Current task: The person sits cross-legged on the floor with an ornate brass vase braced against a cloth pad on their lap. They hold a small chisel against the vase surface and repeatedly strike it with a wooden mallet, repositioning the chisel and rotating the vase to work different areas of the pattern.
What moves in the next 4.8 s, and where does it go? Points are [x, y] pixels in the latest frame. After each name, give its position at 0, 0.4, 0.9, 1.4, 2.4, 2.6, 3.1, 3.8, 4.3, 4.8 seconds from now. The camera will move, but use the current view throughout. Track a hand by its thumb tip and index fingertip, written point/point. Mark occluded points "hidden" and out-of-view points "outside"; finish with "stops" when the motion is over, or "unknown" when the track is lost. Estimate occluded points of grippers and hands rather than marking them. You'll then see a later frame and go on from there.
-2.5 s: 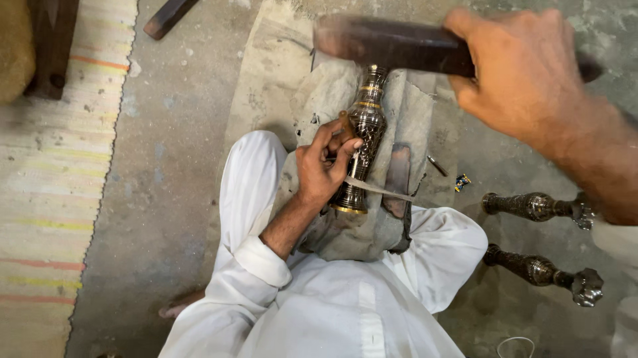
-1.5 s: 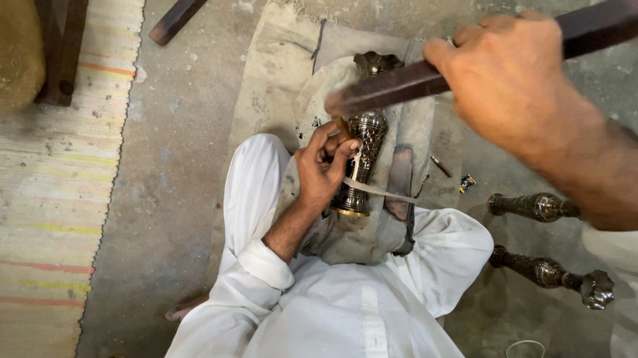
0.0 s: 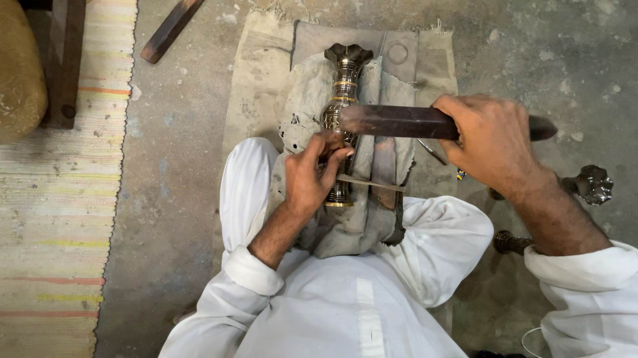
long dark wooden mallet: [447, 123] [455, 103] [460, 99] [448, 90] [481, 100] [480, 111] [455, 137] [457, 137] [451, 135] [466, 128]
small orange-brown chisel: [336, 144] [333, 145] [333, 145] [334, 143] [337, 149] [340, 147] [360, 137] [360, 136] stops
left hand: [344, 148]/[334, 131] [344, 149]/[334, 140] [345, 149]/[333, 137] [345, 148]/[333, 136] [348, 153]/[337, 140] [347, 154]/[339, 139] [362, 149]/[360, 127] stops
right hand: [443, 130]/[442, 117] [452, 108]/[440, 92] [456, 112]/[441, 87] [450, 100]/[448, 86] [456, 109]/[454, 93] [464, 122]/[454, 101] [450, 146]/[455, 133] [450, 143]/[455, 128] [438, 141]/[451, 132] [444, 140]/[457, 127]

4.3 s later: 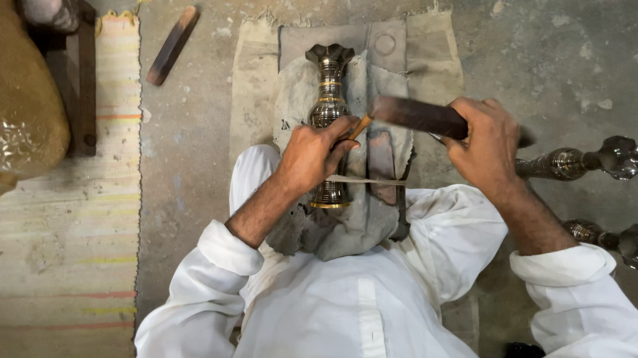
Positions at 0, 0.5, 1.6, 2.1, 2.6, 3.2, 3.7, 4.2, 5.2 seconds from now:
long dark wooden mallet: [451, 121] [466, 112] [446, 143] [444, 145] [450, 143] [451, 146] [443, 158] [437, 157] [450, 148]
small orange-brown chisel: [356, 130] [357, 130] [366, 136] [367, 136] [368, 135] [369, 135] [342, 117] [359, 136] [360, 137]
left hand: [358, 144]/[356, 120] [357, 144]/[356, 121] [363, 151]/[364, 127] [365, 149]/[367, 127] [366, 148]/[370, 125] [365, 148]/[369, 125] [344, 139]/[341, 109] [355, 150]/[361, 131] [358, 150]/[363, 129]
right hand: [438, 129]/[450, 118] [445, 127]/[456, 112] [434, 148]/[446, 141] [433, 152]/[442, 141] [433, 149]/[443, 140] [441, 151]/[450, 140] [429, 173]/[438, 156] [418, 163]/[433, 155] [436, 147]/[452, 139]

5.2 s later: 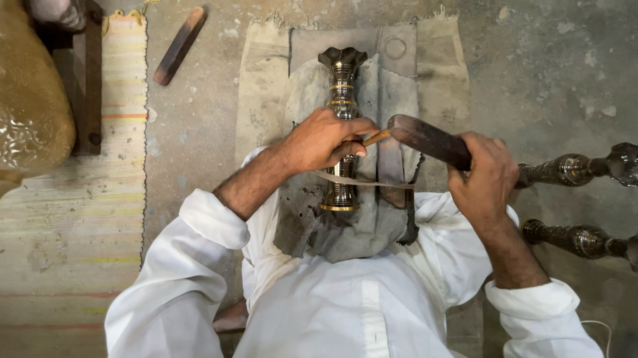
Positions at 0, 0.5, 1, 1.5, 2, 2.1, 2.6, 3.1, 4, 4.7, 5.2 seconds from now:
long dark wooden mallet: [459, 152] [460, 149] [468, 160] [468, 144] [475, 130] [463, 138] [467, 136] [476, 144] [433, 151] [439, 71] [426, 59]
small orange-brown chisel: [370, 140] [371, 141] [361, 140] [362, 142] [362, 142] [360, 144] [361, 143] [355, 143] [329, 131] stops
left hand: [368, 153]/[373, 132] [368, 155]/[378, 133] [361, 155]/[369, 131] [360, 156]/[361, 134] [361, 156]/[365, 132] [360, 156]/[364, 132] [361, 156]/[365, 133] [353, 156]/[362, 131] [344, 141]/[328, 119] [346, 138]/[327, 125] [347, 138]/[327, 119]
right hand: [444, 151]/[460, 144] [452, 157]/[461, 144] [462, 166]/[462, 149] [454, 141]/[467, 131] [454, 144]/[462, 125] [460, 148]/[462, 127] [455, 143]/[463, 123] [472, 153]/[470, 133] [422, 169]/[433, 152] [430, 87]/[413, 62] [432, 76]/[423, 56]

